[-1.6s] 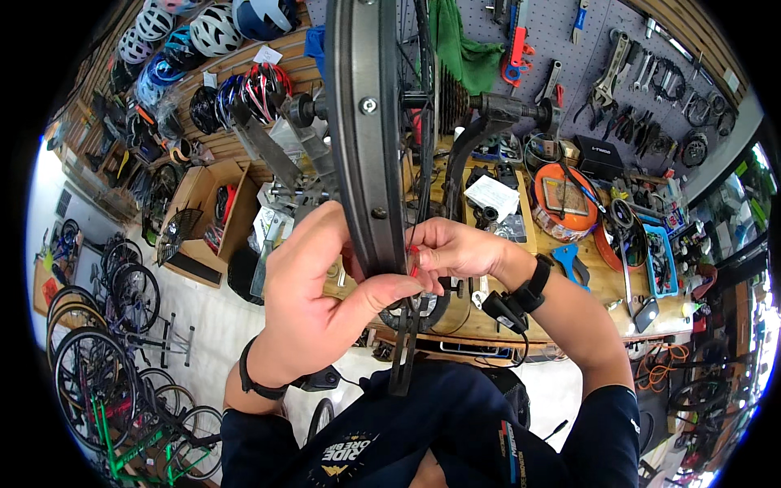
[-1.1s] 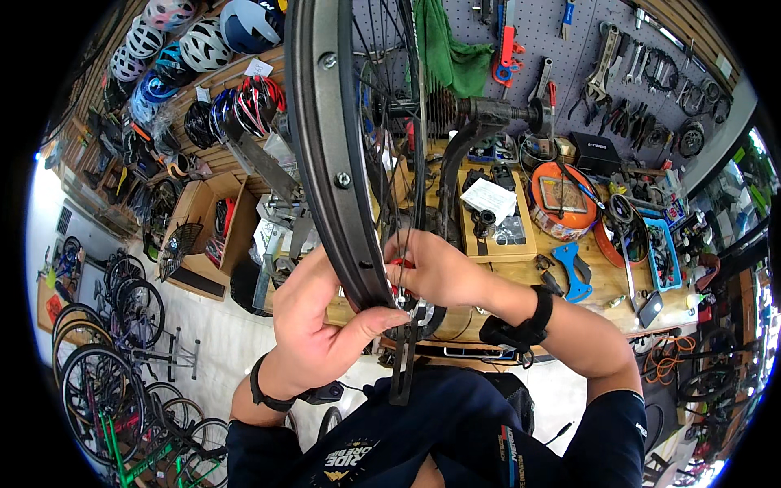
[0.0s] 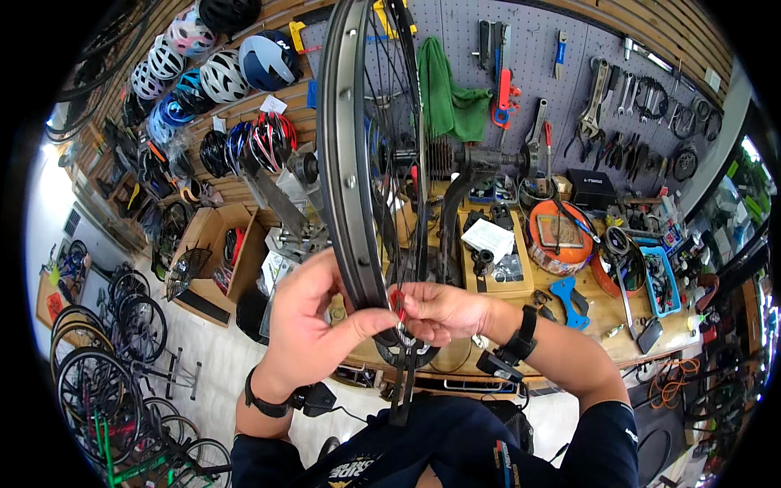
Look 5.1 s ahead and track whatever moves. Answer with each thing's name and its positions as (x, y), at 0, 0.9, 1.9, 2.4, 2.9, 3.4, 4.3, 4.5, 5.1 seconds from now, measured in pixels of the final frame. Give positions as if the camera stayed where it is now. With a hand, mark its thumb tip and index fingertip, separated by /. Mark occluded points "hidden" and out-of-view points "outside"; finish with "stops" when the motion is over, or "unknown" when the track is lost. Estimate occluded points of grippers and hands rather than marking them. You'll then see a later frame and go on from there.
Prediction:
black bicycle wheel: (369, 165) (366, 198) (362, 192) (357, 189) (355, 198) (354, 197) (350, 201) (353, 200) (354, 196)
red spoke wrench: (398, 304) (403, 308) (403, 307) (406, 298) (421, 262) (414, 302) (404, 303) (403, 302) (394, 297)
left hand: (397, 320)/(378, 271) (402, 342)/(383, 310) (402, 348)/(387, 319) (407, 354)/(397, 336) (402, 355)/(390, 333) (400, 354)/(387, 334) (402, 355)/(392, 336) stops
right hand: (405, 295)/(394, 316) (411, 297)/(389, 310) (408, 304)/(395, 316) (393, 307)/(416, 306) (428, 267)/(431, 259) (408, 306)/(406, 307) (393, 318)/(403, 307) (392, 312)/(396, 314) (384, 302)/(396, 297)

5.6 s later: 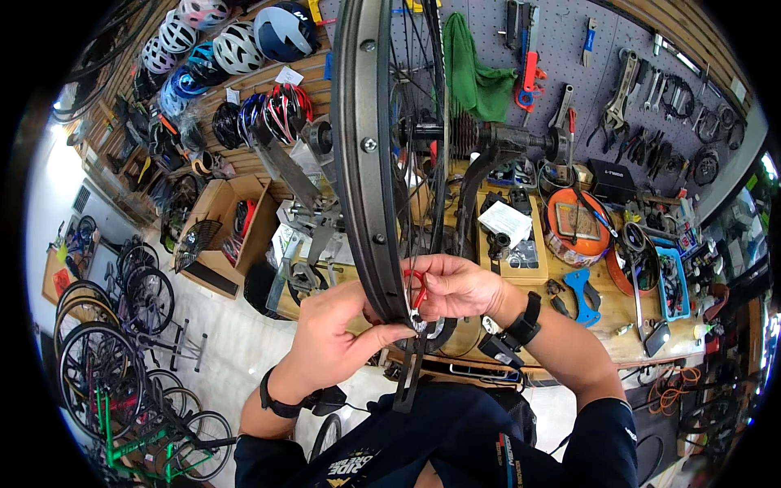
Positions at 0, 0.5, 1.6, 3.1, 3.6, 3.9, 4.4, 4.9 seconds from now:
black bicycle wheel: (383, 156) (379, 159) (374, 173) (390, 148) (379, 159) (378, 164) stops
left hand: (409, 332)/(399, 300) (411, 338)/(407, 321) (410, 337)/(406, 319) (416, 339)/(415, 311) (412, 335)/(408, 317) stops
right hand: (429, 272)/(396, 281) (401, 290)/(422, 285) (396, 295)/(414, 292) (397, 289)/(421, 299) (417, 281)/(403, 289) (401, 288)/(413, 294) (396, 288)/(400, 274) (397, 292)/(419, 295)

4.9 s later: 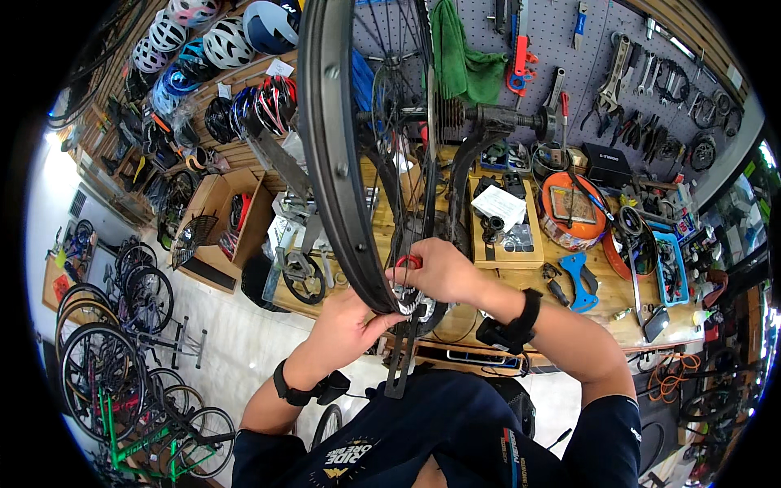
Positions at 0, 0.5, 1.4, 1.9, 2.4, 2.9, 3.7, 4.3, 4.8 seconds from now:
black bicycle wheel: (364, 149) (366, 137) (362, 140) (355, 151) (353, 147) (359, 154) (363, 153) (364, 142) (379, 91)
red spoke wrench: (409, 264) (405, 270) (441, 260) (420, 266) (407, 263) (405, 277) (407, 259) (408, 266) (410, 272)
left hand: (402, 320)/(399, 297) (383, 298)/(372, 263) (404, 217)/(415, 218) (408, 224)/(418, 219) (406, 221)/(416, 216) (409, 225)/(417, 218) (397, 296)/(382, 222) (397, 286)/(377, 211) (405, 309)/(391, 255)
right hand: (389, 276)/(412, 279) (410, 266)/(413, 280) (447, 256)/(434, 256) (416, 255)/(416, 263) (398, 266)/(403, 271) (393, 270)/(401, 272) (383, 265)/(382, 260) (420, 261)/(389, 264) (404, 271)/(403, 273)

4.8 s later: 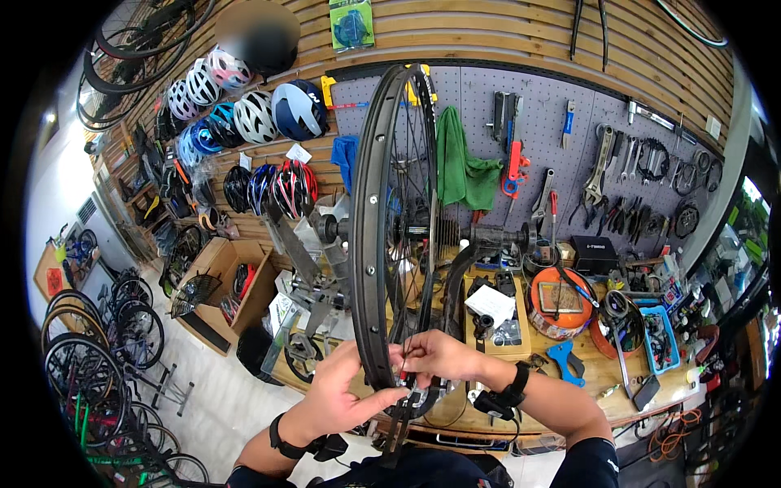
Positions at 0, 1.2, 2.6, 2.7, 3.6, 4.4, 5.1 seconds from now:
black bicycle wheel: (388, 222) (382, 240) (371, 271) (375, 266) (370, 253) (369, 274) (370, 271)
red spoke wrench: (404, 365) (400, 355) (400, 357) (401, 365) (401, 359) (401, 357) (401, 344)
left hand: (400, 394)/(392, 353) (401, 393)/(388, 343) (399, 398)/(384, 350) (400, 397)/(387, 349) (398, 410)/(391, 364) (394, 405)/(387, 359) (400, 402)/(390, 358)
right hand: (399, 364)/(398, 365) (383, 363)/(408, 365) (385, 363)/(383, 360) (406, 358)/(386, 360) (386, 364)/(413, 366) (388, 366)/(397, 374) (408, 343)/(404, 335)

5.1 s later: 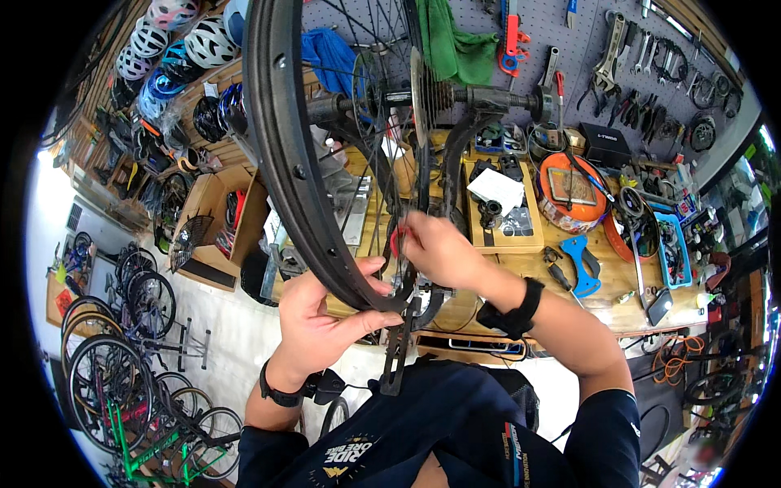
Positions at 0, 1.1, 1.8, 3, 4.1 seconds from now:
black bicycle wheel: (337, 146) (328, 153) (332, 155) (339, 139) (347, 162)
red spoke wrench: (398, 240) (408, 256) (407, 251) (395, 269) (394, 268)
left hand: (396, 319)/(376, 260) (393, 318)/(390, 297) (394, 321)/(385, 298) (392, 322)/(384, 296) (383, 322)/(380, 292)
right hand: (406, 238)/(401, 229) (398, 254)/(403, 267) (387, 257)/(402, 267) (400, 262)/(378, 268) (397, 263)/(381, 266)

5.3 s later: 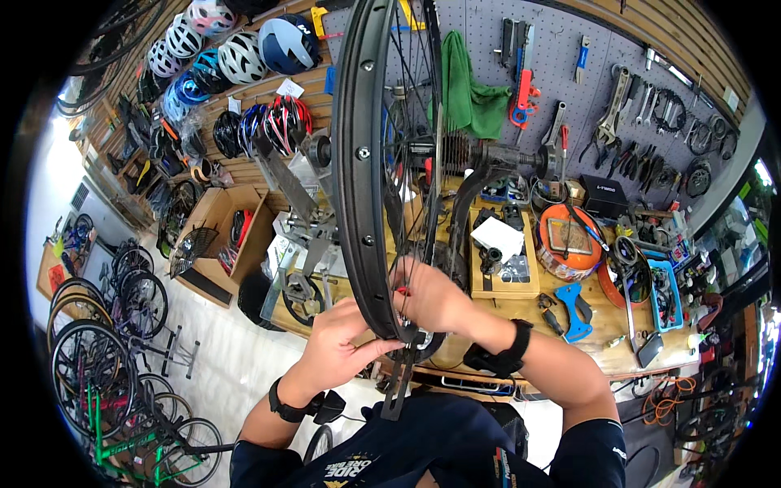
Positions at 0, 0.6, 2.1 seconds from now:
right hand: (387, 293)/(402, 291) (394, 310)/(406, 305) (396, 294)/(411, 300)

